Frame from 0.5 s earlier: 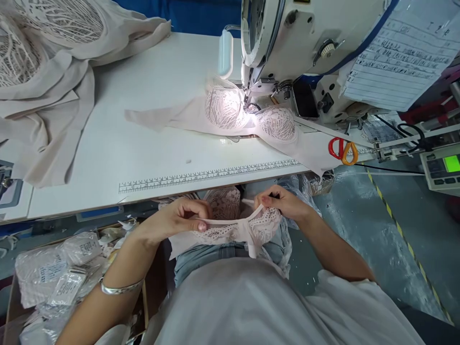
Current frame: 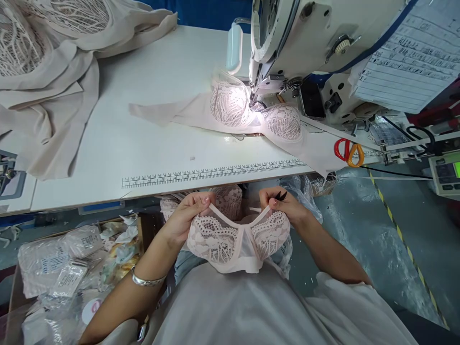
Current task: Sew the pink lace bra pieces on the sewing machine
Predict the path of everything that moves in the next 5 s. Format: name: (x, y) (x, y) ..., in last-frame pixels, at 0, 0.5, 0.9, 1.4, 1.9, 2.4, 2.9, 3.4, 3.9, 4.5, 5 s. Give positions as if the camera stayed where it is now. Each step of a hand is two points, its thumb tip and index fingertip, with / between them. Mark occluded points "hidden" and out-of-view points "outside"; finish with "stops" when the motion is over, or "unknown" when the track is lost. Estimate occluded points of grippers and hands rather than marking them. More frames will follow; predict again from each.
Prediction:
pink lace bra piece: (241, 241) (265, 245) (267, 234) (253, 222) (251, 210) (249, 209) (263, 218) (267, 217) (272, 209) (273, 209) (277, 217)
black thread snips: (280, 196) (301, 219) (290, 223) (293, 216) (299, 203) (309, 194) (284, 209) (291, 205) (306, 190) (301, 186) (294, 192)
left hand: (213, 198)/(200, 215) (247, 191)/(240, 191) (268, 224)/(268, 218) (242, 206)/(240, 210) (223, 197)/(223, 199) (225, 204)/(224, 203) (258, 209)/(251, 220) (257, 207)/(253, 217) (261, 208)/(258, 219) (255, 205)/(255, 217) (275, 199)/(268, 209)
right hand: (274, 202)/(268, 211) (292, 239)/(288, 238) (264, 223)/(267, 231) (273, 219)/(275, 224) (282, 197)/(288, 203) (285, 195)/(288, 200) (260, 216)/(268, 203) (273, 207)/(276, 208) (282, 194)/(291, 195) (279, 190)/(285, 193) (275, 195)/(280, 198)

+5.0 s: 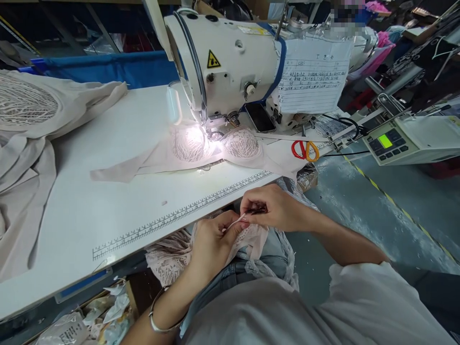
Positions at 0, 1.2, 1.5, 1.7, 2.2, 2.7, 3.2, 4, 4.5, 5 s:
pink lace bra piece: (248, 238) (237, 237) (274, 248) (288, 268) (213, 245) (212, 236) stops
black thread snips: (257, 209) (267, 217) (320, 237) (304, 230) (241, 222) (240, 182) (245, 133) (229, 151) (228, 152) (225, 146)
left hand: (245, 219)/(245, 230) (237, 212)/(241, 217) (231, 217)/(244, 192) (264, 258)/(267, 215) unknown
right hand: (241, 217)/(247, 219) (254, 228)/(257, 225) (305, 278)/(297, 254) (325, 289)/(295, 261) (244, 230)/(251, 230) (234, 177)/(233, 179) (231, 135)/(234, 138) (235, 144)/(215, 145) (229, 149)/(221, 148) (230, 144)/(222, 142)

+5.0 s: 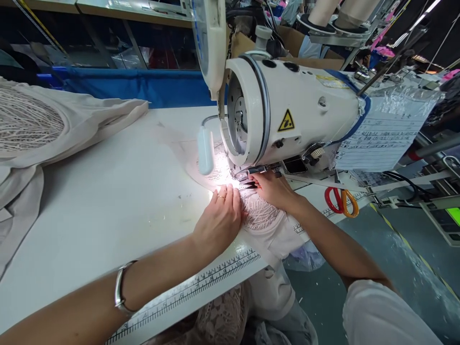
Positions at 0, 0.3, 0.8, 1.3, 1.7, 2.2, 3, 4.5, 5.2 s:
pink lace bra piece: (236, 192) (238, 192) (232, 190) (230, 192) (224, 193) (221, 190) (218, 187) (214, 183) (211, 180)
black thread snips: (249, 185) (253, 194) (251, 196) (255, 191) (256, 201) (257, 204) (257, 202) (255, 201) (259, 202)
left hand: (244, 210)/(237, 190) (239, 206)/(235, 189) (220, 191)/(231, 183) (243, 211)/(244, 204) (235, 199)/(239, 200) (229, 197)/(235, 199) (232, 224)/(217, 232) (228, 199)/(229, 196) (226, 202)/(241, 193)
right hand: (256, 184)/(246, 180) (257, 186)/(239, 187) (256, 187)/(240, 188) (259, 189)/(241, 188) (250, 189)/(242, 195) (250, 191)/(239, 197) (252, 190)/(240, 197) (253, 189)/(240, 195) (250, 191)/(245, 198)

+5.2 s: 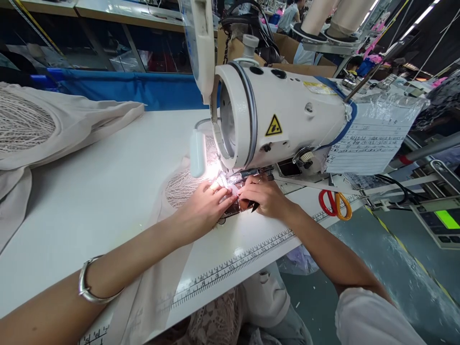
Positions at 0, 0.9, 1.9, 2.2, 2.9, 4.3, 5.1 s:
pink lace bra piece: (205, 182) (189, 164) (180, 159) stops
pink lace bra piece: (29, 127) (29, 127) (85, 338) hidden (224, 282) (214, 280) (246, 235)
black thread snips: (253, 205) (251, 201) (274, 246) (262, 246) (231, 246) (206, 267) (254, 209)
left hand: (221, 205)/(235, 196) (211, 185)/(223, 185) unknown
right hand: (245, 193)/(240, 201) (253, 191)/(239, 199) (265, 228)/(246, 244) (216, 332)/outside (211, 245)/(223, 258) (218, 262)/(217, 263) (254, 209)/(254, 215)

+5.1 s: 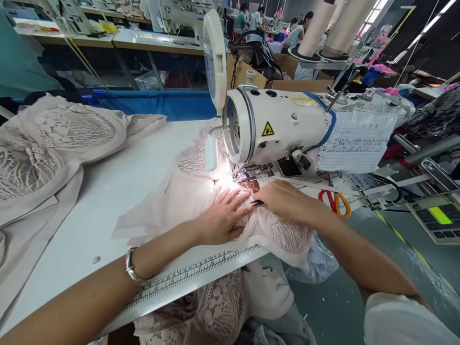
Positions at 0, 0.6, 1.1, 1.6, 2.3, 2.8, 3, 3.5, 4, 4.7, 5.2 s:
pink lace bra piece: (248, 218) (247, 220) (247, 221) (247, 222) (249, 223) (249, 223) (249, 224) (246, 220) (243, 219) (242, 208) (240, 205)
black thread snips: (257, 202) (247, 188) (247, 191) (241, 198) (241, 200) (240, 197) (244, 198) (240, 193) (257, 205) (252, 200) (251, 197)
left hand: (244, 227)/(255, 209) (240, 209)/(241, 191) (242, 211)/(238, 195) (242, 212)/(239, 195) (242, 209)/(237, 187) (241, 208)/(236, 186) (237, 209)/(239, 197) (220, 200)/(235, 202) (236, 209)/(236, 205) (238, 208)/(238, 205) (235, 205)/(239, 198)
right hand: (256, 201)/(256, 207) (242, 187)/(243, 188) (244, 189)/(244, 191) (240, 191)/(238, 191) (244, 194)/(236, 185) (246, 193)/(237, 187) (247, 194)/(241, 189) (244, 189)/(238, 190) (250, 204)/(255, 204) (258, 199)/(238, 187) (255, 194)/(238, 188)

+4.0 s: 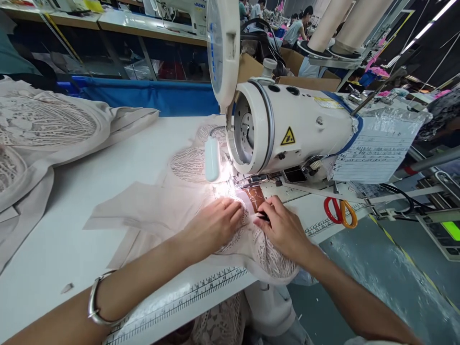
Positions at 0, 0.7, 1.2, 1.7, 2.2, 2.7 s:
pink lace bra piece: (246, 232) (244, 218) (242, 215) (241, 211) (242, 213) (241, 209)
black thread snips: (262, 216) (255, 208) (254, 205) (255, 203) (262, 199) (263, 209)
left hand: (238, 221)/(238, 215) (242, 220)/(240, 216) (237, 216)/(241, 207) (238, 216)/(237, 204) stops
right hand: (254, 214)/(258, 214) (261, 207)/(239, 193) (258, 202)/(239, 194) (257, 199)/(239, 196) (256, 203)/(253, 194) (261, 196)/(245, 200)

